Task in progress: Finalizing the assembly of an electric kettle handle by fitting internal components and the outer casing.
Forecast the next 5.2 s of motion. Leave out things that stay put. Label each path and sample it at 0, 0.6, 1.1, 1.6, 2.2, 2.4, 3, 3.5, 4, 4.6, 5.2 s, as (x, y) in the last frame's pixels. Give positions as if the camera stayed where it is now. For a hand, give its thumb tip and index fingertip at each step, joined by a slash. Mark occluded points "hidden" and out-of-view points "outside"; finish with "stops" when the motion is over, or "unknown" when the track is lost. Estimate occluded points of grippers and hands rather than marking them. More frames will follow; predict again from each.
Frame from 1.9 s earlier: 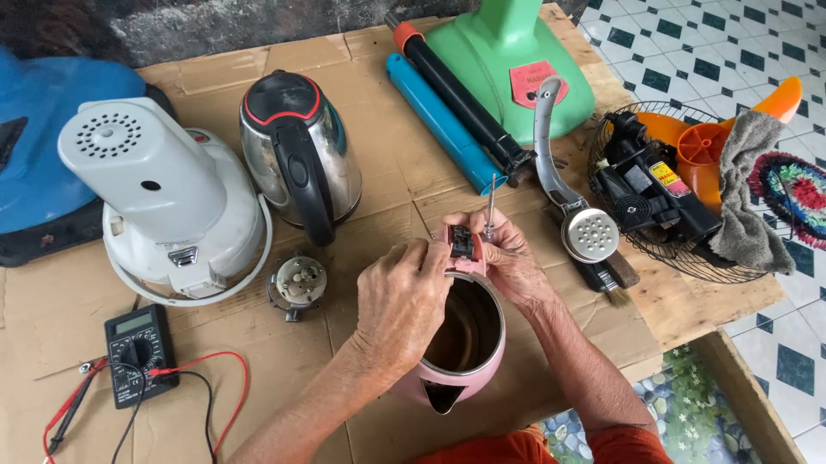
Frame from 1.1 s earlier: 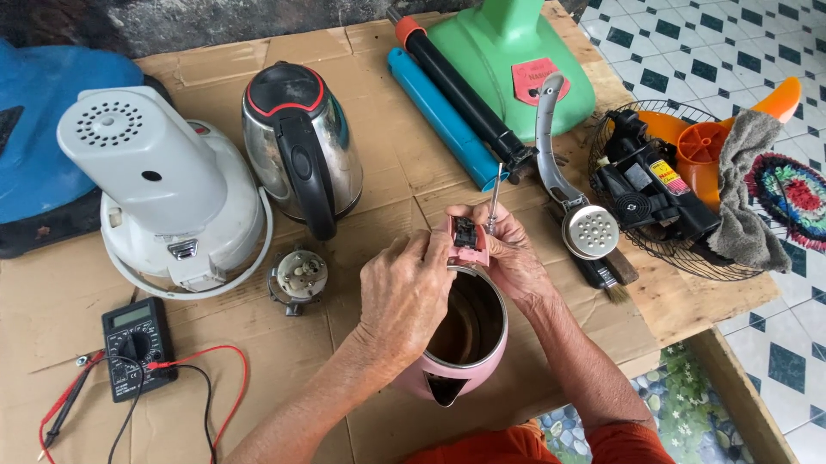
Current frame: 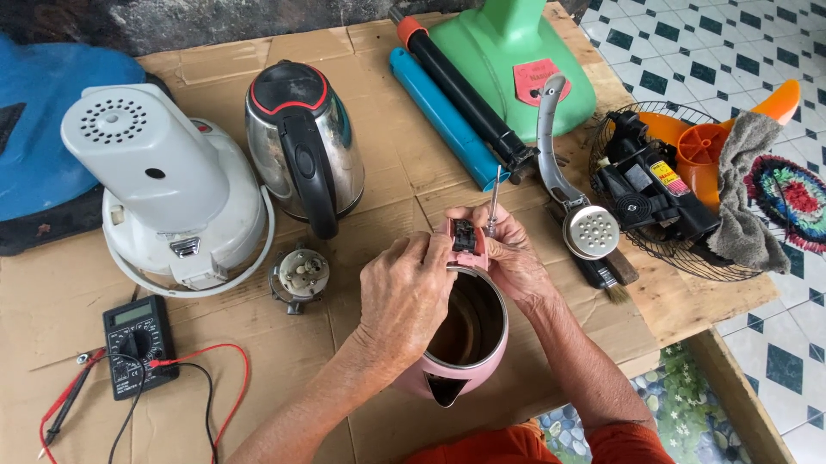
pink electric kettle: (457, 321) (457, 323) (457, 324) (456, 324) (458, 328) (460, 332) (460, 339) (468, 264) (453, 228) (446, 234) (444, 244)
small screwdriver: (494, 204) (491, 205) (490, 204) (492, 204) (503, 205) (504, 205) (523, 228) (543, 203) (517, 242) (487, 285) (477, 324)
left hand: (446, 270)/(442, 241) (445, 275)/(452, 246) (444, 277)/(446, 254) (446, 275)/(445, 253) (442, 282)/(442, 253) (445, 284)/(446, 255) (454, 279)/(457, 270) (458, 255)/(462, 245) (441, 255)/(448, 237) (442, 278)/(442, 271) (442, 325)/(446, 297)
right hand: (478, 239)/(477, 223) (471, 240)/(473, 224) (472, 240)/(473, 224) (471, 241)/(474, 225) (482, 244)/(485, 230) (485, 244)/(487, 228) (494, 264)/(502, 246) (507, 236)/(521, 211) (468, 281)/(489, 214) (460, 268)/(470, 268) (459, 278)/(465, 279)

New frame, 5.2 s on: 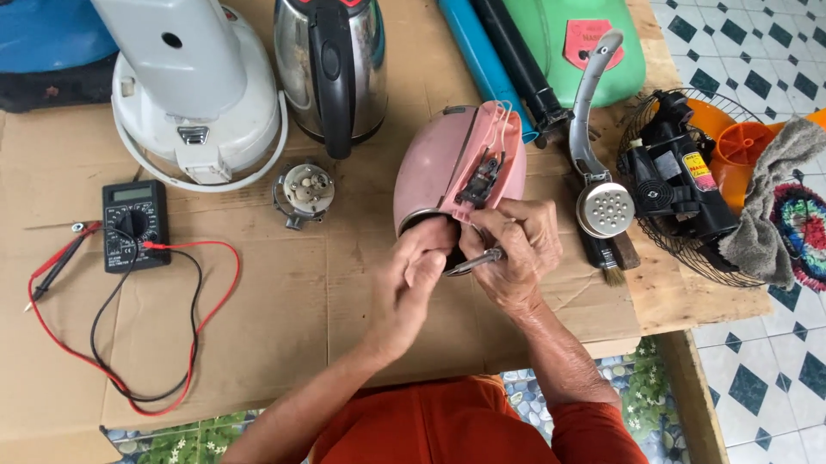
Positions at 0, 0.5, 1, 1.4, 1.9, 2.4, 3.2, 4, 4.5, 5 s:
pink electric kettle: (460, 174) (453, 188) (450, 209) (452, 220) (460, 210) (451, 160) (444, 163) (438, 160) (443, 162) (445, 159)
small screwdriver: (475, 262) (450, 303) (513, 315) (517, 274) (536, 281) (540, 206) (525, 206) (646, 153) (570, 175) (526, 204)
left hand: (441, 251)/(450, 228) (420, 228)/(434, 236) (413, 269)/(426, 269) (421, 287)/(438, 282) (432, 286)/(440, 289) (439, 228)/(444, 229) (424, 235)/(432, 233) (418, 235)/(431, 225) (424, 234)/(438, 226) (426, 232)/(439, 224)
right hand: (466, 214)/(472, 215) (445, 250)/(445, 246) (487, 277)/(495, 259) (449, 278)/(462, 260) (470, 281)/(479, 262) (493, 213)/(492, 204) (479, 202)/(478, 193) (607, 141)/(589, 131) (538, 159)/(533, 153) (489, 199)/(488, 191)

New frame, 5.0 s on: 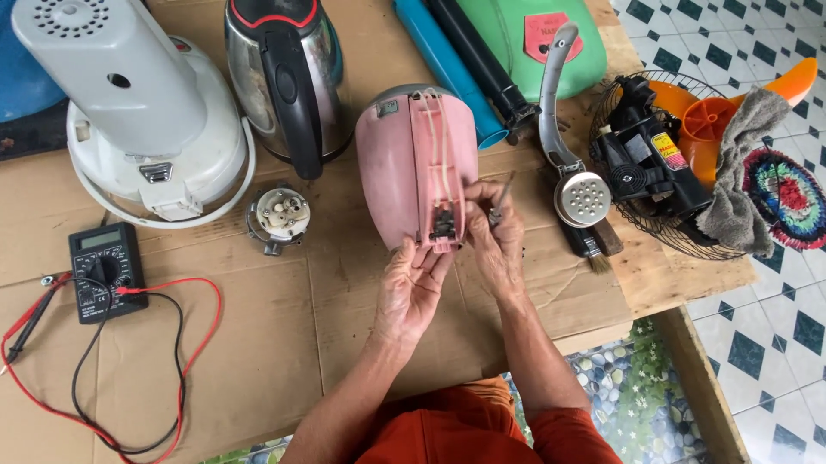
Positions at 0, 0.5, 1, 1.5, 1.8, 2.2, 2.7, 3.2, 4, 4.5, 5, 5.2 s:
small screwdriver: (499, 202) (491, 231) (493, 238) (496, 230) (525, 205) (506, 225) (496, 233) (502, 231) (484, 248) (496, 247) stops
left hand: (406, 241)/(418, 231) (407, 239)/(419, 227) (407, 239)/(416, 230) (409, 237)/(416, 233) (409, 241)/(417, 237) (410, 238)/(419, 234) (410, 239)/(419, 234) (420, 247)/(423, 243) stops
right hand: (463, 202)/(462, 194) (456, 223)/(460, 213) (448, 225)/(451, 221) (451, 219)/(456, 217) (470, 204)/(471, 205) (452, 212)/(458, 210) (447, 222)/(454, 219) (453, 228)/(457, 223) (451, 244)/(461, 233) stops

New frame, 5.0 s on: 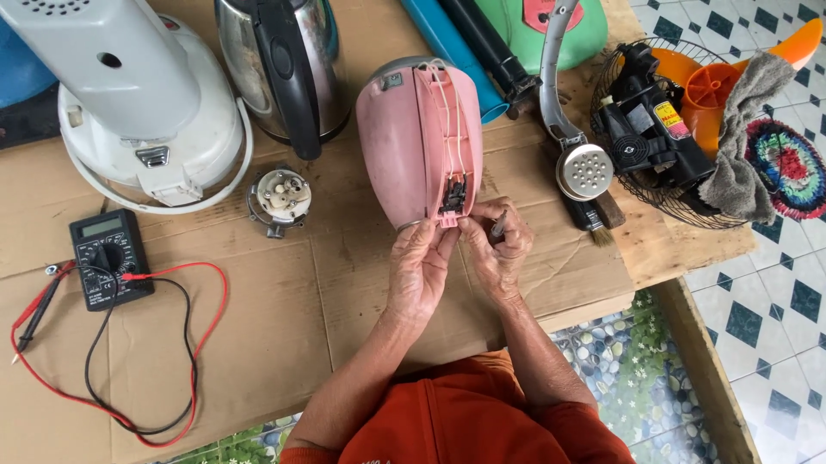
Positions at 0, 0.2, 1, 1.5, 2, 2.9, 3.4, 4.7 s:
small screwdriver: (499, 224) (499, 218) (500, 209) (502, 173) (507, 157) (502, 171) (528, 152) (493, 186)
right hand: (458, 214)/(469, 205) (458, 214)/(468, 204) (474, 210)/(477, 205) (466, 184)/(467, 192) (474, 170)/(475, 184) (464, 181)/(468, 191) (496, 169)/(493, 179) (470, 198)/(474, 198)

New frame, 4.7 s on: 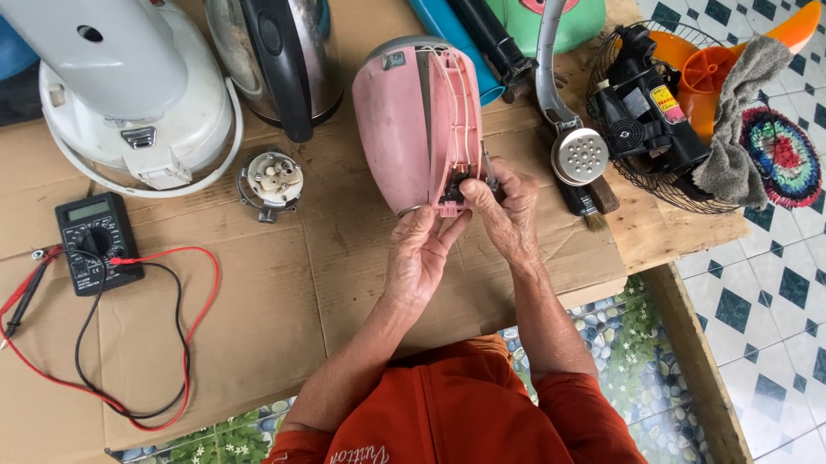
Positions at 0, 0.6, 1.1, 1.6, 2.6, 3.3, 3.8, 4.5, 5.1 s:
small screwdriver: (488, 168) (502, 173) (525, 238) (496, 219) (492, 211) (504, 213) (496, 211) (493, 210) (497, 202)
right hand: (464, 181)/(469, 180) (506, 190)/(483, 177) (529, 251)/(527, 228) (509, 229)/(500, 213) (517, 222)/(504, 214) (540, 223)/(527, 219) (536, 222)/(521, 218) (531, 219)/(510, 208) (542, 199)/(520, 201)

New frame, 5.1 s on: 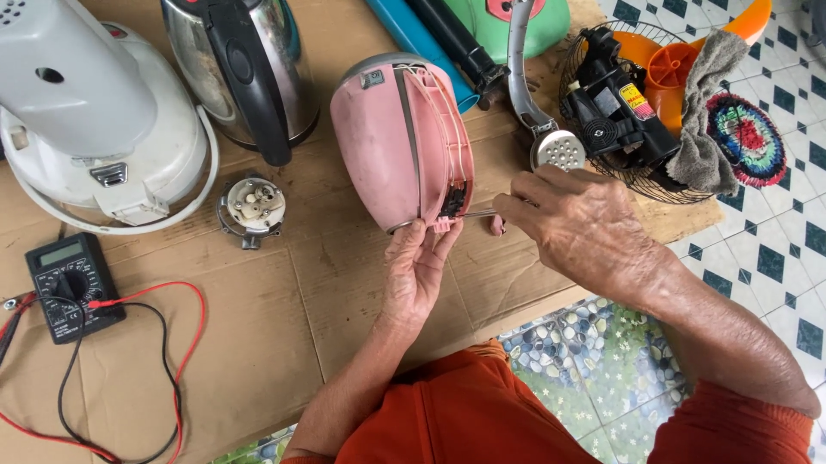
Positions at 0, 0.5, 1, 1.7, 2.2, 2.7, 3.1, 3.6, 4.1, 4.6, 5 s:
pink electric kettle: (400, 139) (398, 139) (394, 136) (392, 136) (392, 136) (392, 135) (390, 129) (391, 75) (395, 94) (396, 101) (398, 101)
small screwdriver: (480, 214) (483, 227) (459, 160) (453, 131) (455, 131) (454, 138) (450, 125) (475, 57) (470, 61) (456, 82) (461, 83)
left hand: (420, 224)/(418, 213) (417, 224)/(415, 214) (414, 223)/(413, 216) (409, 222)/(411, 216) (409, 217)/(412, 211) (406, 218)/(413, 208) (396, 208)/(405, 204) (405, 163)/(411, 160) (410, 158)/(415, 154) (406, 165)/(408, 158) (406, 167)/(412, 159)
right hand: (524, 209)/(503, 212) (524, 210)/(509, 223) (453, 205)/(461, 182) (413, 169)/(424, 166) (420, 163)/(427, 161) (424, 165)/(432, 167) (424, 151)/(428, 160) (447, 86)/(447, 103) (444, 87)/(443, 106) (437, 103)/(443, 127) (430, 114)/(434, 117)

